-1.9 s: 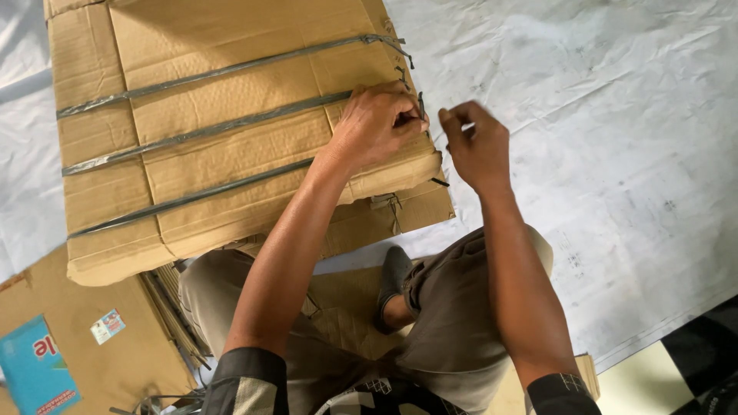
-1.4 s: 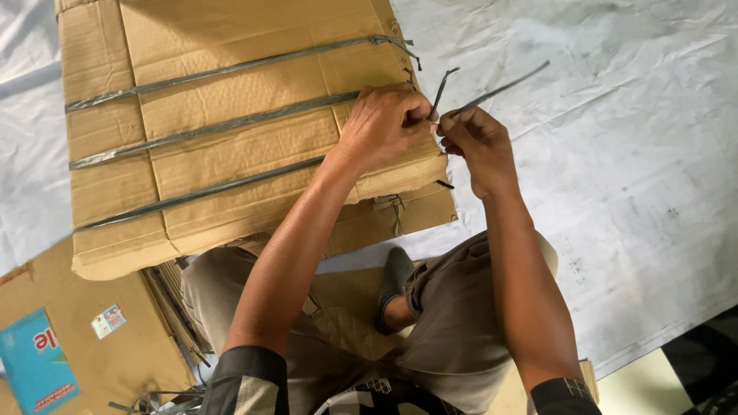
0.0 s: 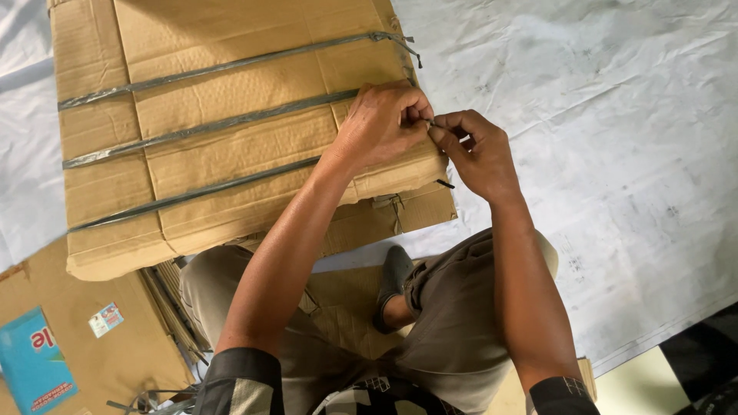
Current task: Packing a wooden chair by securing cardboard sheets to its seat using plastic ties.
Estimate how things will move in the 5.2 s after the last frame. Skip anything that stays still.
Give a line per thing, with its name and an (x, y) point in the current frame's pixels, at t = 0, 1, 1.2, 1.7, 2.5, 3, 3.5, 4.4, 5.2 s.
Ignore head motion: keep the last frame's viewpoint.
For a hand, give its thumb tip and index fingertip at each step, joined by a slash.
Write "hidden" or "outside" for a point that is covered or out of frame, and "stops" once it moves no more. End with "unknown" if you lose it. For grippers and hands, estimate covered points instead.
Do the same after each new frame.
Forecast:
grey plastic tie: (254, 178) (253, 175) (256, 175) (259, 177) (254, 179) (252, 180) (250, 180) (254, 180) (268, 159)
left hand: (425, 130)/(421, 121) (425, 127)/(426, 128) (422, 125)/(425, 123) (415, 122)/(415, 115) (430, 123)/(429, 118) (427, 127)/(415, 127) (429, 138)/(420, 135) (426, 137)/(427, 129) (359, 226)/(353, 228)
right hand: (436, 131)/(436, 130) (447, 118)/(441, 132) (447, 121)/(446, 129) (441, 136)/(440, 142) (439, 147)/(428, 142) (445, 157)/(428, 139) (437, 150)/(427, 132) (440, 143)/(436, 137) (409, 191)/(414, 191)

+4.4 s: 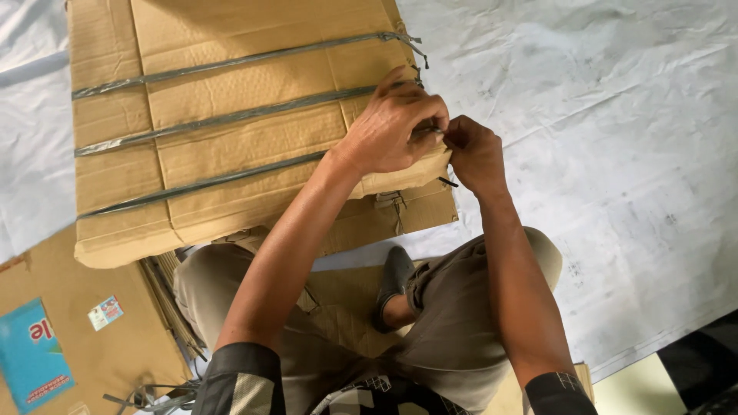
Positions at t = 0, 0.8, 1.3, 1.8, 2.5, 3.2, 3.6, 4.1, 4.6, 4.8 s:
grey plastic tie: (261, 169) (183, 164) stops
grey plastic tie: hidden hidden hidden hidden (289, 308) (268, 305) (229, 300) (186, 301) (232, 251) (266, 253)
left hand: (433, 136)/(435, 127) (360, 223)/(354, 224) (319, 278)/(319, 279) (302, 307)/(301, 309) (286, 319)/(294, 317) (260, 306)/(267, 307) (203, 327)/(207, 324) (234, 258)/(244, 253) (214, 261)/(218, 238) (184, 271)/(195, 257)
right hand: (445, 144)/(442, 138) (411, 191)/(416, 192) (350, 249)/(351, 250) (297, 292)/(299, 286) (293, 298)/(298, 293) (274, 305)/(276, 303) (244, 273)/(252, 273) (224, 256)/(256, 253) (267, 238)/(279, 230) (311, 229)/(316, 231)

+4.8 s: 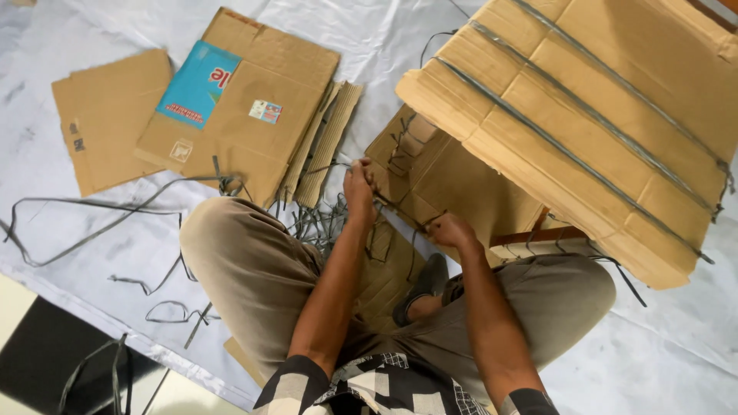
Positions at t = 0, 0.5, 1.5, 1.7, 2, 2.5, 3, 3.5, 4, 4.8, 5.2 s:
grey plastic tie: (398, 211) (439, 233) (426, 248) (406, 276) (391, 258) (394, 252) (393, 255) (483, 198) (439, 196) stops
left hand: (354, 160)/(368, 160) (427, 246)/(420, 244) (386, 140)/(388, 140) (394, 111)/(394, 111) (400, 101)/(403, 100) (386, 91)/(392, 89) (369, 124)/(376, 125) (454, 191)/(452, 213) (511, 286)/(503, 304) (533, 241)/(528, 245) (532, 248)/(523, 242)
right hand: (434, 231)/(431, 234) (448, 178)/(440, 181) (469, 186)/(462, 194) (471, 177)/(462, 184) (456, 161)/(448, 169) (439, 144)/(432, 152) (430, 181)/(430, 177) (499, 235)/(496, 234) (548, 253)/(547, 250) (560, 287)/(559, 284) (588, 281)/(587, 279)

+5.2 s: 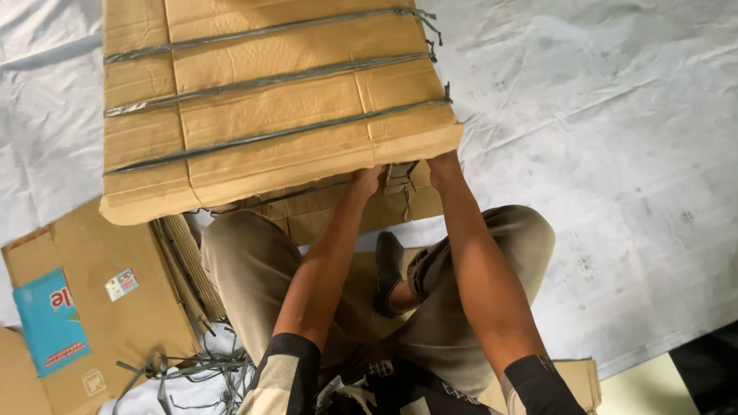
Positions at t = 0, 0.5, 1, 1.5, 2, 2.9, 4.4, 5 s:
grey plastic tie: (288, 195) (273, 212) (254, 233) (223, 251) (71, 217) outside (221, 4) (221, 11)
left hand: (388, 150)/(384, 151) (380, 157)/(371, 154) (340, 195)/(331, 184) (201, 231)/(212, 236) (17, 131)/(28, 127) outside outside outside
right hand: (421, 135)/(424, 133) (424, 117)/(424, 115) (478, 96)/(473, 93) outside outside outside outside outside

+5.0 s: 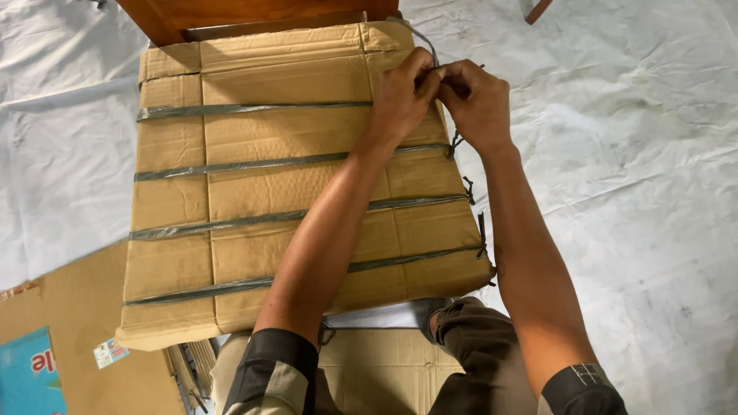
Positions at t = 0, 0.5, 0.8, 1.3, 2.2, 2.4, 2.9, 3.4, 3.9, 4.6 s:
grey plastic tie: (288, 106) (305, 81) (294, 96) (300, 93) (297, 87) (296, 87) (293, 104) (290, 108) stops
left hand: (442, 74)/(429, 75) (287, 88)/(296, 78) (148, 121)/(148, 112) (232, 100)/(226, 72) (422, 92)/(433, 70) (414, 104)/(442, 65) (420, 90)/(429, 71) (401, 85)/(409, 72) (420, 104)/(417, 97) (421, 92)/(425, 102)
right hand: (441, 90)/(439, 79) (435, 84)/(437, 83) (436, 87)/(438, 86) (445, 80)/(451, 82) (451, 96)/(443, 84) (444, 100)/(439, 93) (444, 88)/(442, 103) (435, 96)/(439, 127) (435, 103)/(442, 134) (438, 110)/(447, 135)

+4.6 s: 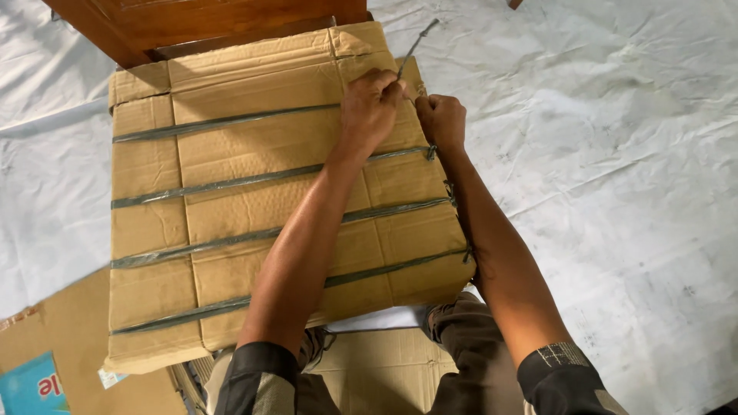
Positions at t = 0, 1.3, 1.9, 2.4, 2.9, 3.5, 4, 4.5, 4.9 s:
left hand: (400, 83)/(405, 93) (404, 82)/(410, 83) (412, 85)/(408, 86) (412, 98)/(417, 89) (409, 102)/(411, 84) (399, 98)/(405, 83) (411, 98)/(412, 91) (409, 100)/(408, 90) (402, 96)/(399, 87)
right hand: (422, 99)/(434, 125) (424, 100)/(418, 121) (419, 104)/(420, 99) (421, 103)/(423, 95) (422, 89)/(425, 91) (418, 99)/(418, 101) (421, 89)/(421, 103) (422, 88)/(427, 104) (431, 103)/(430, 115)

